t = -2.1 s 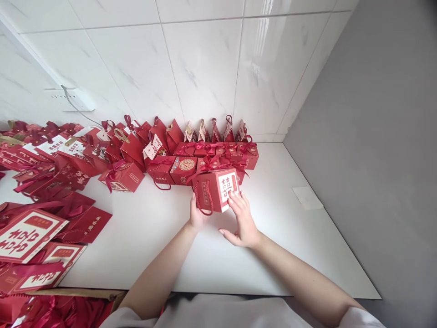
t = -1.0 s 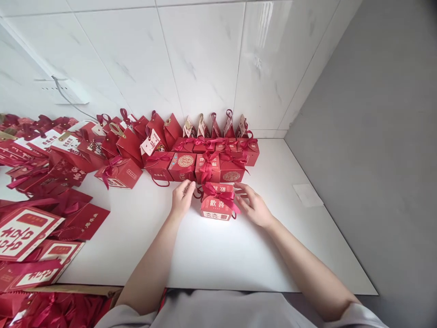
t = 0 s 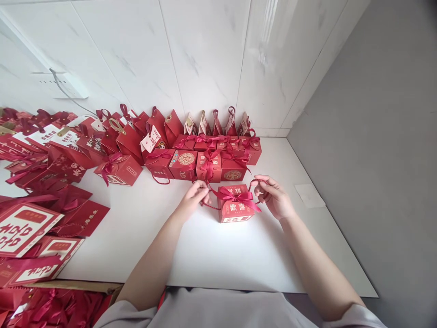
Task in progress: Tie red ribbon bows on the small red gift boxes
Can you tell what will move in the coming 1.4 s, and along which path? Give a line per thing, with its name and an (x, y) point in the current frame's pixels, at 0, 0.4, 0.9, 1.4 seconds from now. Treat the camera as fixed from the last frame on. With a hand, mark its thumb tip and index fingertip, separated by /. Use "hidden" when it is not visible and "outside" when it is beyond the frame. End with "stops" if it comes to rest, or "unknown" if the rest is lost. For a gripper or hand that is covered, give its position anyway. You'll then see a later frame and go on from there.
red gift box with bow and cord handles: (235, 203) (230, 185) (229, 194) (215, 209)
left hand: (210, 193)/(209, 195) (177, 182)/(175, 174) (192, 192)/(193, 189) (192, 196)/(199, 186)
right hand: (260, 182)/(253, 179) (291, 176)/(276, 172) (267, 183)/(260, 178) (243, 204)/(239, 182)

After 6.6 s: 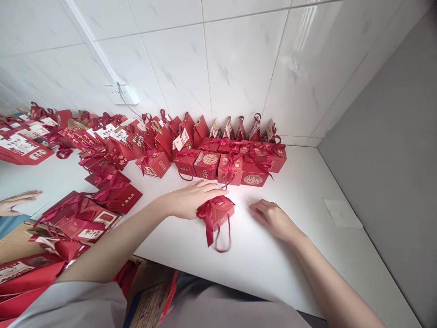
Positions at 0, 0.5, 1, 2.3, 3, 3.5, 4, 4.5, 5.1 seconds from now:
red gift box with bow and double-happiness label: (216, 212) (225, 207) (220, 208) (222, 209) (225, 209) stops
left hand: (202, 208)/(227, 192) (214, 202)/(209, 197) (210, 190)/(206, 190) (210, 219)/(201, 231) (211, 219)/(199, 226) (209, 206)/(204, 208) (230, 207)/(226, 206) (229, 208)/(226, 207) (217, 200)/(211, 204)
right hand: (255, 212)/(250, 211) (248, 204)/(243, 201) (244, 228)/(248, 227) (230, 199)/(236, 208) (233, 197)/(240, 203) (233, 192)/(234, 202) (232, 198)/(238, 202) (232, 199)/(237, 201) (227, 209)/(225, 209)

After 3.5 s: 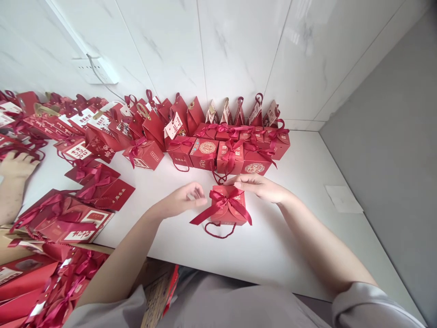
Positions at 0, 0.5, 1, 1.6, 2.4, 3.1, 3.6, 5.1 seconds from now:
left hand: (209, 200)/(203, 202) (231, 200)/(227, 199) (231, 201)/(227, 200) (218, 193)/(210, 197) (215, 194)/(216, 191) (220, 195)/(214, 200) (220, 193)/(215, 202) (217, 198)/(212, 201)
right hand: (236, 185)/(236, 195) (235, 191)/(240, 194) (234, 191)/(240, 193) (229, 202)/(227, 203) stops

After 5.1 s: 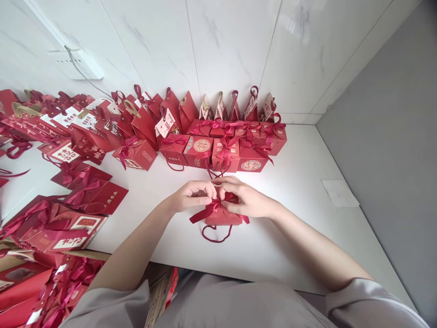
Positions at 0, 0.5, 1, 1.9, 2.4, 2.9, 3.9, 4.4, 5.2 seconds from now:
red gift box with bow and double-happiness label: (223, 207) (223, 207) (223, 206) (220, 203) (223, 201) (224, 200) (226, 201) (239, 164) (235, 126)
left hand: (212, 201)/(207, 203) (215, 198)/(206, 202) (214, 194)/(211, 192) (206, 179)/(202, 185) (213, 200)/(206, 202) (210, 199)/(199, 207) (216, 223)/(227, 190) (231, 182)/(237, 134) (224, 132)/(223, 114)
right hand: (226, 203)/(225, 204) (226, 205)/(226, 205) (236, 177)/(237, 181) (252, 214)/(252, 210) (235, 185)/(236, 191) (235, 192)/(244, 196) (257, 212)/(249, 186) (248, 187)/(264, 141) (249, 138)/(244, 110)

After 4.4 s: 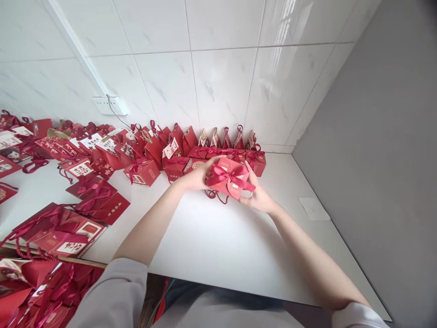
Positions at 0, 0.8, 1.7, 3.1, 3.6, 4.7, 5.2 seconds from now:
red gift box with bow and double-happiness label: (227, 178) (224, 151) (228, 147) (227, 147) (226, 141) (219, 136) (219, 139)
left hand: (221, 191)/(226, 157) (215, 154)/(216, 143) (217, 145)/(221, 145) (214, 141)/(222, 149) (211, 141)/(211, 134) (208, 136)/(207, 127) (203, 136)/(216, 132)
right hand: (235, 197)/(245, 162) (233, 158)/(230, 141) (239, 148)/(241, 138) (239, 147)/(232, 148) (234, 146)/(239, 138) (226, 154)/(228, 134) (230, 147)/(232, 133)

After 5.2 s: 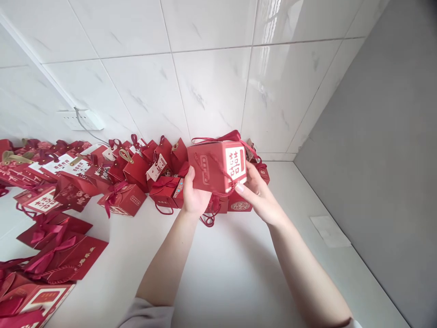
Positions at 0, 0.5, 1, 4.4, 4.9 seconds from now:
left hand: (194, 165)/(211, 154) (204, 163)/(223, 160) (219, 174)/(220, 155) unknown
right hand: (234, 184)/(233, 158) (243, 170)/(226, 170) (246, 168)/(229, 168) (203, 252)/(194, 260) (202, 253)/(193, 261)

